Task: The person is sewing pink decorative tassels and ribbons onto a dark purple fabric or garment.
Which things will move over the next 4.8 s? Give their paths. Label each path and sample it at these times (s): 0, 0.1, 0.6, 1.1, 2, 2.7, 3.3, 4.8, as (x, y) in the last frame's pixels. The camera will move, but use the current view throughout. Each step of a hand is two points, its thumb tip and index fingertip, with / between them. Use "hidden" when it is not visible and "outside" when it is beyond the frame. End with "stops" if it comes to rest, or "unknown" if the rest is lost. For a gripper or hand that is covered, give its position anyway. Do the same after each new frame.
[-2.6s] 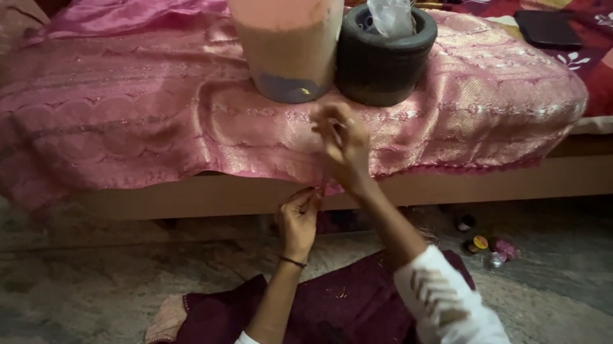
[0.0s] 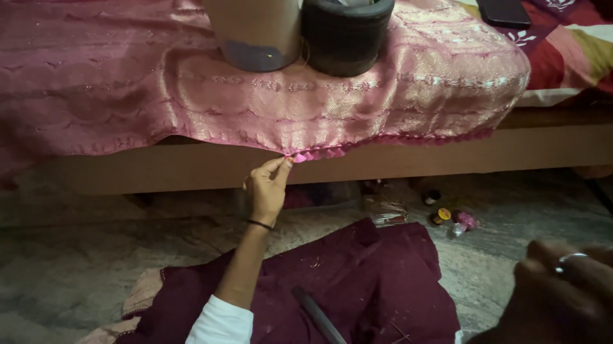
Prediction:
pink silk saree with tassels: (254, 96) (255, 95) (263, 97) (265, 95) (266, 98) (267, 97) (261, 94) (261, 95)
left hand: (290, 159)/(287, 155) (290, 159)/(286, 155) (291, 158)/(287, 155) (291, 158)/(293, 156) (292, 163)/(298, 160) (291, 165)/(292, 163) (288, 164)/(294, 163) (285, 162)/(289, 162)

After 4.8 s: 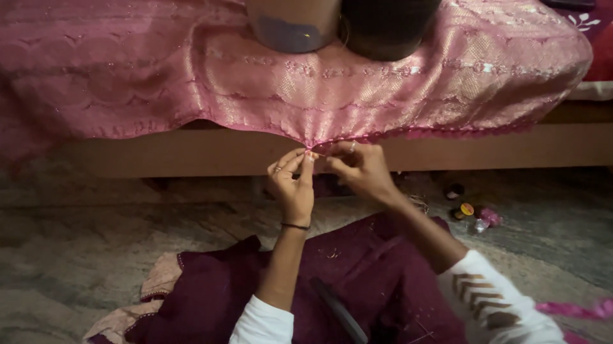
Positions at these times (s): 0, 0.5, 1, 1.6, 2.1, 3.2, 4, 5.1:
left hand: (309, 154)/(313, 155) (307, 157)/(303, 153) (308, 153)/(313, 153) (310, 151)/(310, 155) (308, 158)/(309, 161) (307, 147)/(306, 144) (307, 145)/(306, 144) (322, 151)/(321, 146)
right hand: (330, 158)/(325, 153) (281, 140)/(292, 138) (313, 160)/(310, 156) (330, 148)/(323, 146) (324, 149)/(319, 150) (320, 155)/(319, 158) (317, 158)/(321, 144) (338, 149)/(336, 150)

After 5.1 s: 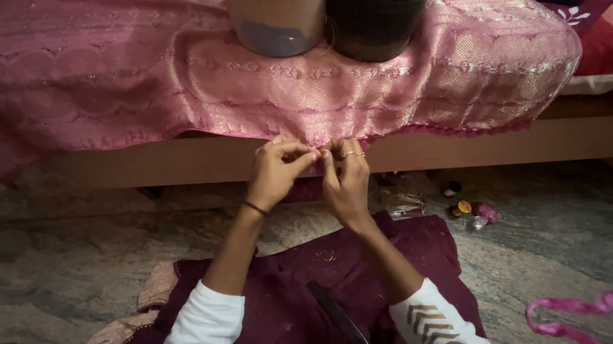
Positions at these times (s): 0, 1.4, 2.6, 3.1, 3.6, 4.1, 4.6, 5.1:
pink silk saree with tassels: (280, 82) (281, 83) (272, 96) (278, 86) (271, 85) (274, 91) (269, 89) (275, 96)
black-handled scissors: hidden hidden outside outside (363, 237) (355, 230) (360, 230) (396, 199)
left hand: (312, 154)/(311, 148) (295, 139)/(293, 144) (315, 154)/(290, 145) (280, 152)/(281, 161) (276, 158)/(280, 161) (280, 166)/(284, 169) (281, 164)/(281, 163) (301, 156)/(309, 161)
right hand: (327, 151)/(326, 152) (332, 142)/(334, 141) outside outside (387, 274)/(395, 289) (376, 261)/(383, 274) (381, 266)/(384, 270) (418, 243)/(419, 233)

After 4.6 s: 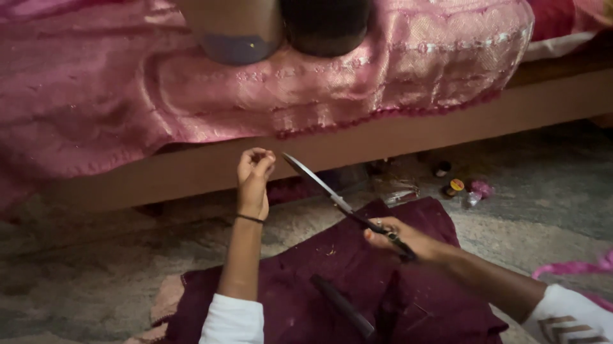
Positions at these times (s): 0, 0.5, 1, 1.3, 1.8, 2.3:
black-handled scissors: (347, 208) (376, 174) (385, 167) (370, 164) (360, 162) (361, 161)
left hand: (267, 156)/(268, 155) (285, 146)/(293, 150) (292, 163)/(303, 167) (292, 166)/(302, 171) (288, 168)/(299, 175) (290, 165)/(295, 174)
right hand: (369, 238)/(373, 242) (399, 211)/(402, 204) (415, 206)/(420, 177) (397, 193)/(395, 167) (383, 191)/(393, 167) (387, 191)/(392, 174)

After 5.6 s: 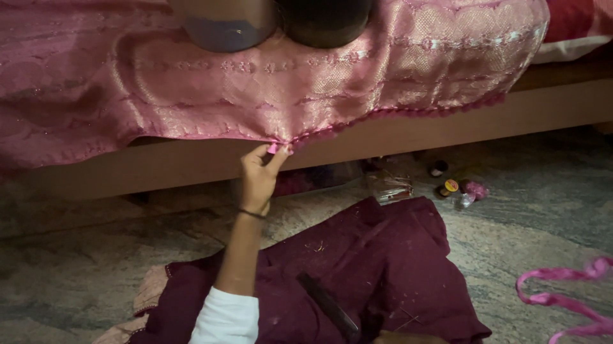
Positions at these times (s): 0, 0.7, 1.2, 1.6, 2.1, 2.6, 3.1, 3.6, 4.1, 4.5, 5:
black-handled scissors: hidden hidden (364, 324) (366, 319) (379, 323) stops
left hand: (285, 148)/(287, 147) (251, 139)/(271, 136) (292, 136)/(297, 139) (305, 147)/(315, 145) (298, 147)/(303, 146) (265, 148)/(267, 142) (258, 128)/(257, 131) (280, 126)/(287, 120) (312, 146)/(306, 148) (271, 134)/(311, 117) (267, 141)/(293, 136)

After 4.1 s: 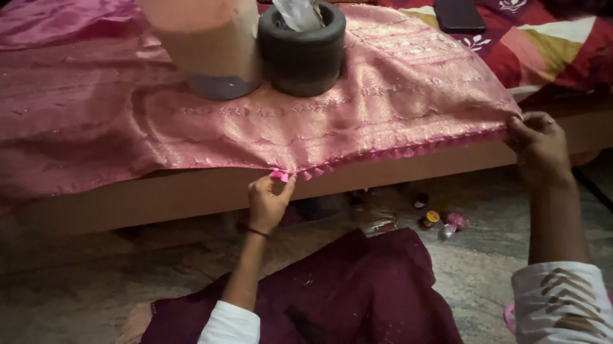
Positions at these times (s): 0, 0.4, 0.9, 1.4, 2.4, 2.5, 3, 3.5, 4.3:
pink silk saree with tassels: (241, 121) (242, 117) (238, 117) (238, 116) (232, 114) (231, 115) (231, 115) (262, 108) (350, 103)
long pink silk thread bundle: (511, 317) (511, 317) (511, 317) (511, 317) (511, 317) (511, 317) (511, 317) (511, 317) outside
left hand: (294, 176)/(289, 177) (255, 166)/(291, 150) (251, 172)/(276, 167) (276, 170)/(276, 164) (262, 169)/(264, 164) (253, 168)/(265, 161) (265, 166)/(275, 162) (271, 162)/(275, 162) (275, 247)/(273, 238)
right hand: (515, 119)/(522, 118) (516, 121)/(520, 121) (500, 127)/(505, 128) (498, 130)/(505, 136) (498, 132)/(504, 135) (499, 128)/(502, 129) (496, 128)/(493, 125) (513, 213)/(510, 211) (500, 298)/(503, 295)

